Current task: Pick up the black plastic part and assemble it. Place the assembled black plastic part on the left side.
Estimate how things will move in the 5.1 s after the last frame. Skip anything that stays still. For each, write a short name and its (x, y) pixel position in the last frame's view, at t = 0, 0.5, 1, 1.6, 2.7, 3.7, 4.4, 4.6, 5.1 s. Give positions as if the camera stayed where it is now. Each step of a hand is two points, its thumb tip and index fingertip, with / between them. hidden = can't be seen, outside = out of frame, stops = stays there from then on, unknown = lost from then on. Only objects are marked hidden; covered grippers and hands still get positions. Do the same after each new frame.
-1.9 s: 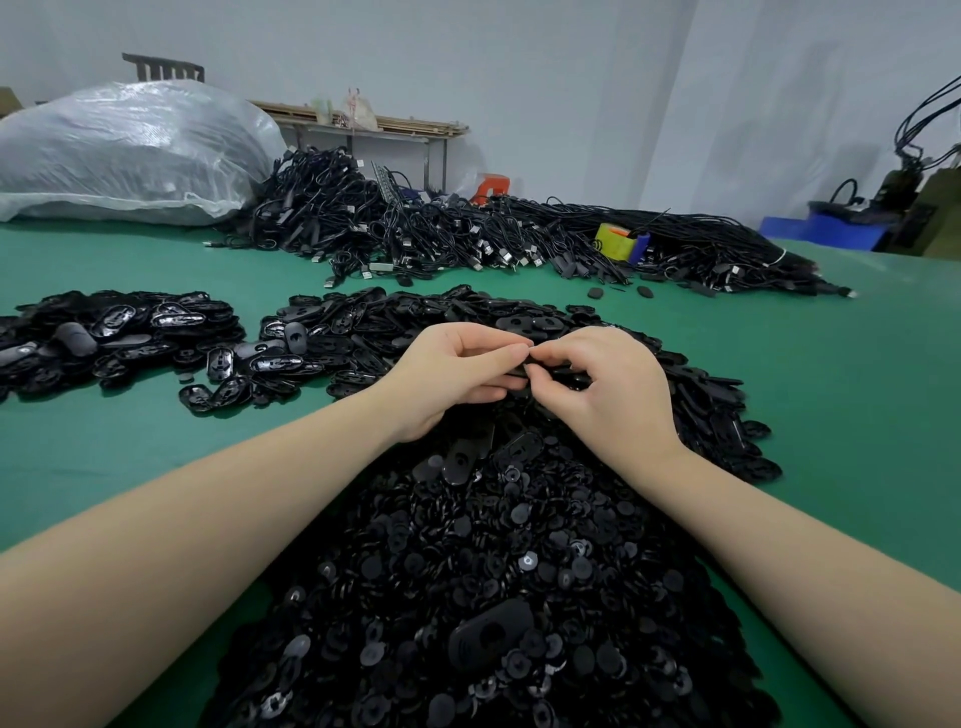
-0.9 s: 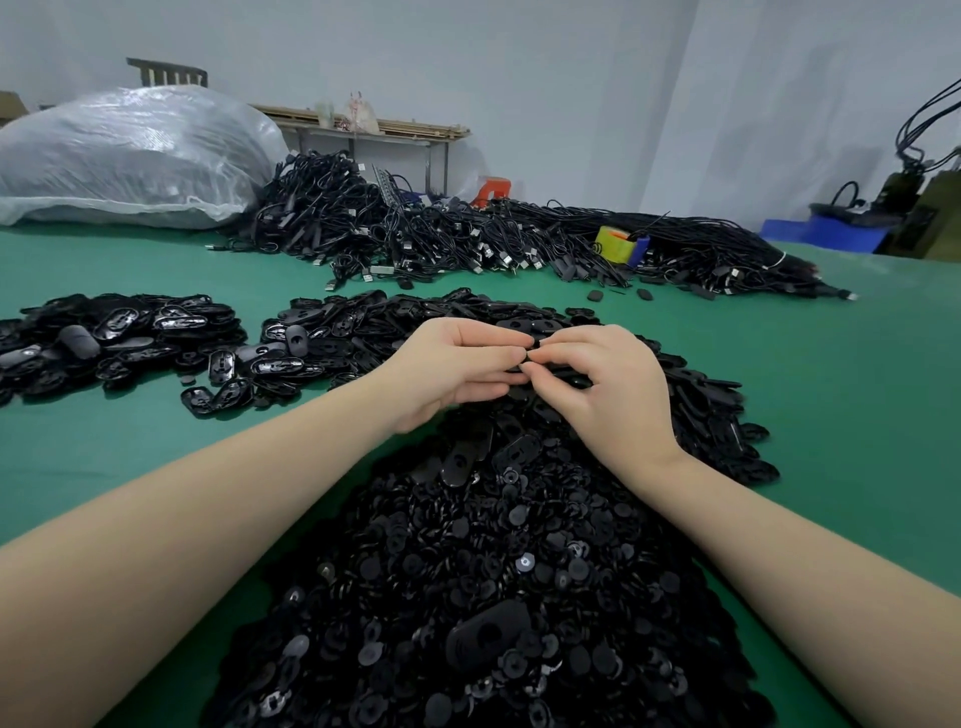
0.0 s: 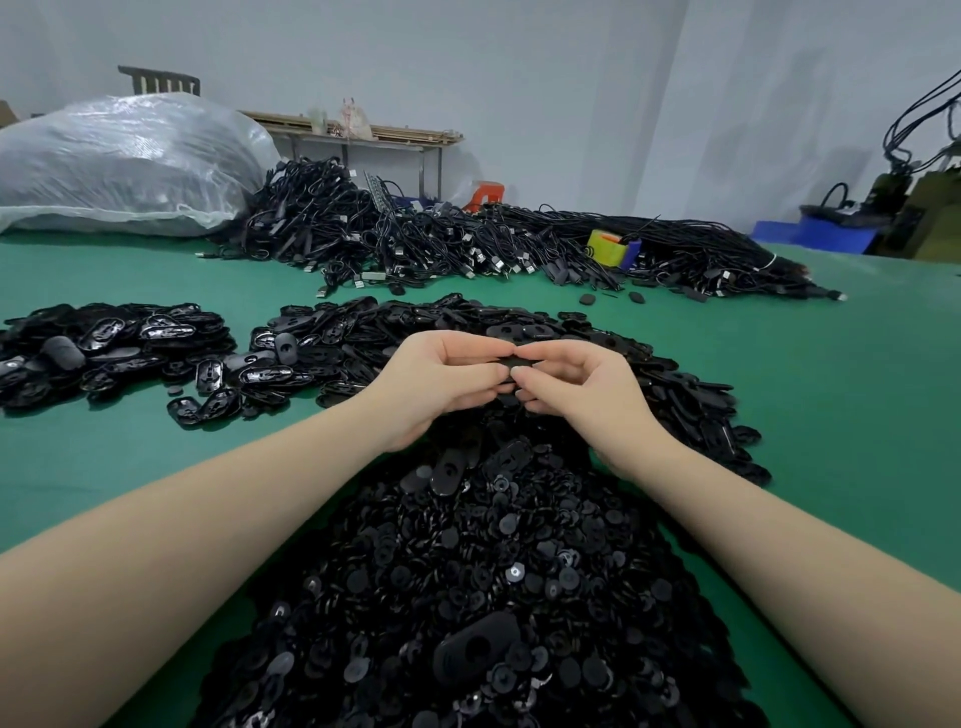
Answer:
black oval plastic shell: (514, 365) (513, 376) (515, 380) (513, 381) (515, 379) (237, 225) hidden hidden hidden
black oval plastic shell: (468, 447) (468, 447) (468, 447) (468, 447) (468, 447) (468, 447) (472, 437) (486, 385) (481, 344)
left hand: (505, 371)/(516, 347) (510, 381)/(525, 362) (513, 388)/(528, 367) (513, 386)/(530, 371) (511, 383)/(519, 354) (232, 248)/(235, 213) (489, 430)/(488, 404) (500, 372)/(506, 367) (492, 344)/(481, 330)
right hand: (516, 374)/(515, 353) (517, 382)/(513, 367) (517, 386)/(519, 374) (519, 384)/(517, 374) (518, 382)/(514, 372) (540, 345)/(527, 352) (538, 350)/(524, 355) (538, 350)/(524, 355) (464, 429)/(451, 416)

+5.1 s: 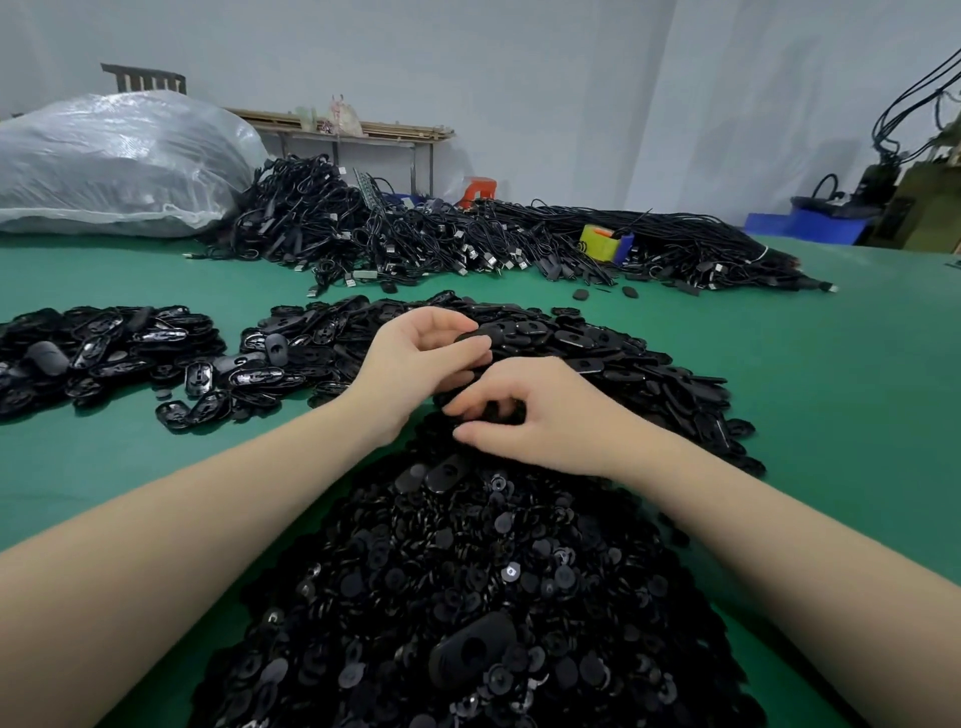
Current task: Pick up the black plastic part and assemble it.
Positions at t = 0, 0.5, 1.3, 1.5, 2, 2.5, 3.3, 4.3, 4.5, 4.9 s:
black oval plastic shell: (473, 342) (478, 344) (496, 347) (503, 347) (500, 352) (493, 354) (485, 356) (503, 358) stops
left hand: (484, 342)/(474, 328) (486, 350)/(493, 323) (494, 343)/(494, 336) (499, 357)/(494, 339) (499, 372)/(507, 337) (491, 336)/(492, 340) (492, 353)/(498, 324) (503, 366)/(506, 340) (496, 344)/(495, 348) (488, 354)/(504, 346)
right hand: (457, 428)/(444, 415) (446, 446)/(435, 435) (523, 349)/(524, 354) (523, 340)/(524, 344) (534, 343)/(533, 349) (531, 347)/(532, 351) (527, 349)/(526, 353) (523, 348)/(519, 351) (537, 338)/(535, 336) (519, 358)/(513, 349)

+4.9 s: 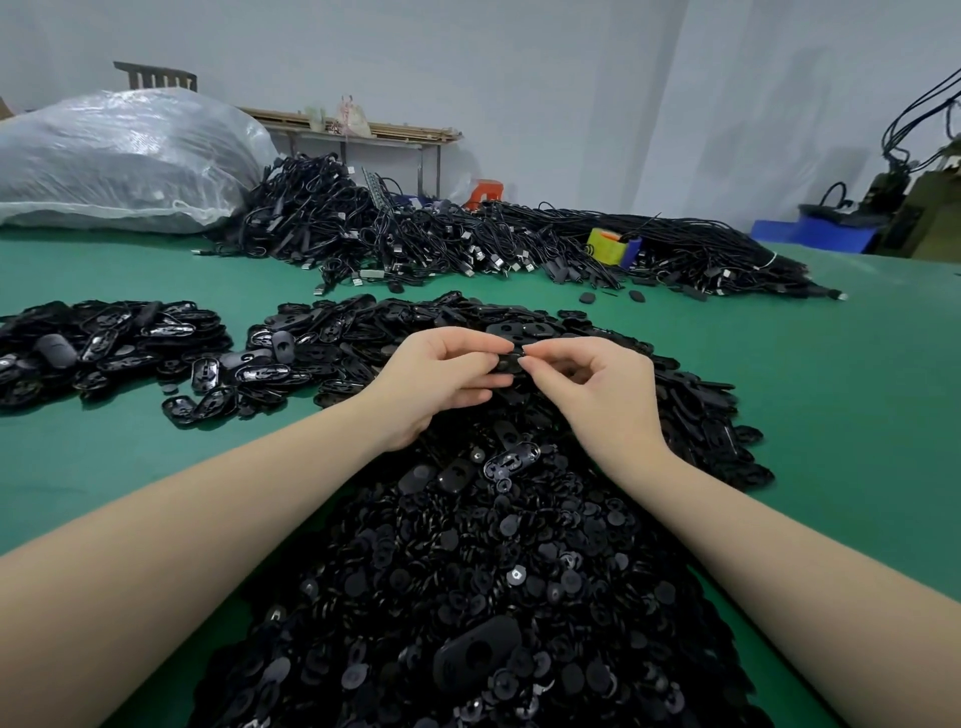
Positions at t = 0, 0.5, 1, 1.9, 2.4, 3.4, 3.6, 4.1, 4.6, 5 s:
right hand: (526, 359)/(520, 350) (521, 368)/(511, 350) (521, 365)/(507, 342) (522, 363)/(518, 357) (520, 362)/(501, 333) (521, 360)/(506, 343) (520, 362)/(511, 347) (530, 354)/(525, 344) (535, 347)/(530, 337) (522, 365)/(518, 352)

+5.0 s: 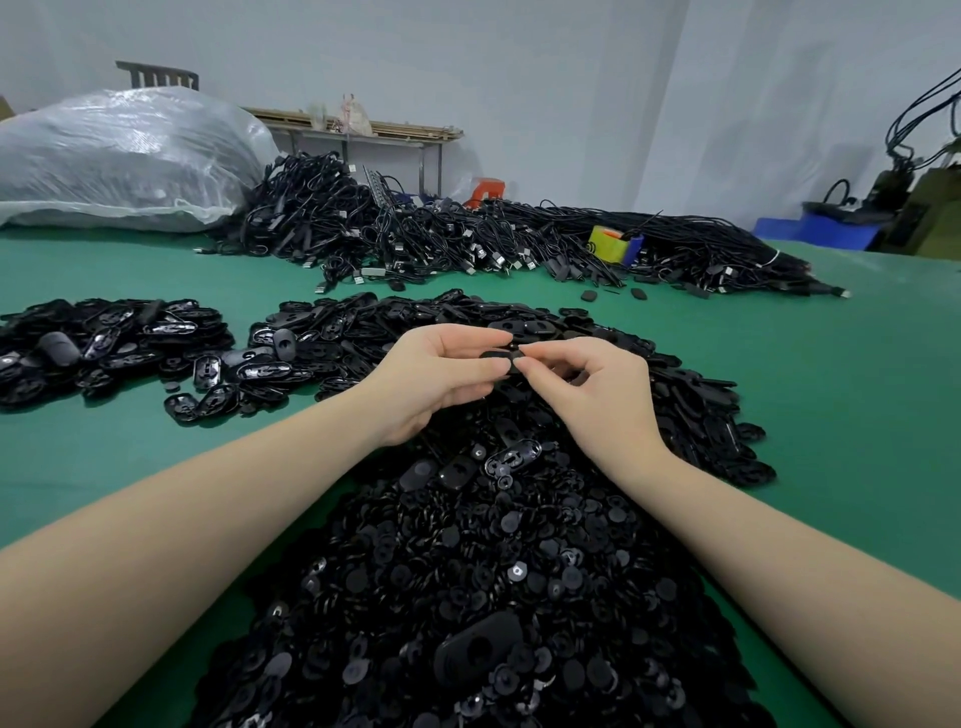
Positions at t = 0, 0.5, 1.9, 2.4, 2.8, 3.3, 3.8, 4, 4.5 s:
black oval plastic shell: (502, 357) (505, 357) (514, 357) (515, 367) stops
left hand: (507, 362)/(512, 335) (498, 350)/(515, 333) (503, 360)/(514, 340) (506, 367)/(519, 351) stops
right hand: (523, 362)/(518, 349) (524, 360)/(517, 349) (510, 365)/(501, 338) (519, 371)/(513, 364) stops

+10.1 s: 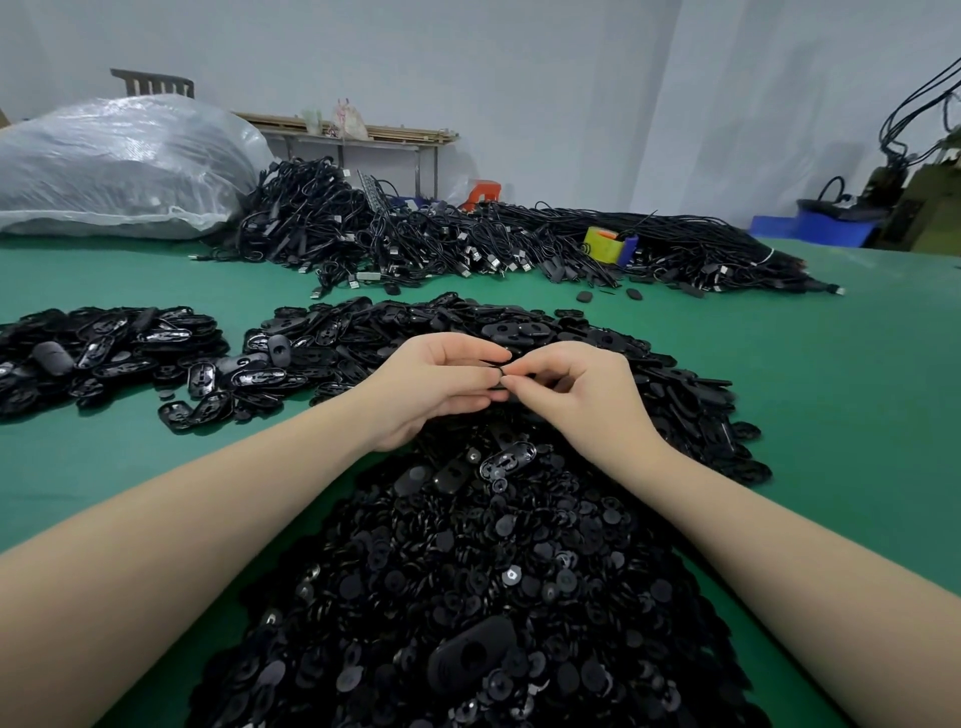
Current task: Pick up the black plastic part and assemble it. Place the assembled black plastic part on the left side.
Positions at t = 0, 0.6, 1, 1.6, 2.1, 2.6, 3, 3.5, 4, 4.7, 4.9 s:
black oval plastic shell: (500, 374) (507, 371) (507, 373) (507, 374) (508, 379) (509, 375) (503, 367) (458, 322) (434, 291) hidden hidden
left hand: (499, 376)/(509, 357) (500, 371)/(510, 351) (501, 369)/(508, 353) (502, 371)/(508, 356) (507, 382)/(521, 369) (510, 377)/(516, 351) (501, 373)/(521, 345) (449, 328)/(456, 308) (425, 300)/(431, 279) (348, 271)/(363, 243) (471, 363)/(458, 374)
right hand: (511, 383)/(502, 375) (513, 366)/(514, 354) (511, 375)/(508, 367) (512, 375)/(508, 367) (511, 384)/(512, 376) (513, 379)/(511, 370) (523, 353)/(515, 355) (546, 334)/(529, 341) (541, 338)/(527, 342) (513, 371)/(512, 365) (494, 397)/(497, 379)

